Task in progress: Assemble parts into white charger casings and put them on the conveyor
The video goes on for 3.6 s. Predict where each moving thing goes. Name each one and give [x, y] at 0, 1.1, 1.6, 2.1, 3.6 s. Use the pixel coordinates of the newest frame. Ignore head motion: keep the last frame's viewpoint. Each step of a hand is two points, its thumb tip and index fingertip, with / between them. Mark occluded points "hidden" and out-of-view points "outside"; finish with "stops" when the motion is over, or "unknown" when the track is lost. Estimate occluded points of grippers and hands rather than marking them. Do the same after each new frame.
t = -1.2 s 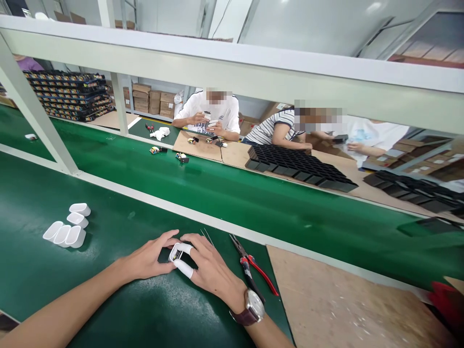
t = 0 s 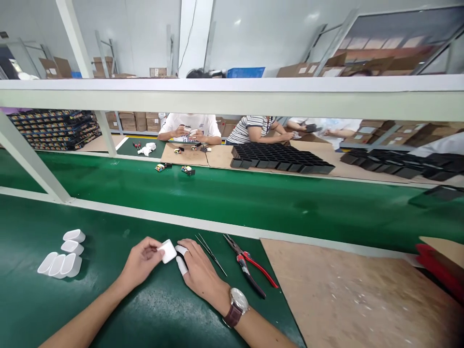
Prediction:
white charger casing with circuit board: [167, 251] [171, 259] [173, 258] [148, 235] [153, 202]
left hand: [162, 249]/[162, 250] [166, 263]/[177, 256] [172, 269]/[178, 260] [145, 232]/[148, 230] [41, 274]/[50, 267]
right hand: [182, 257]/[176, 250] [178, 264]/[172, 249] [188, 268]/[176, 253] [181, 264]/[174, 253] [164, 263]/[158, 250]

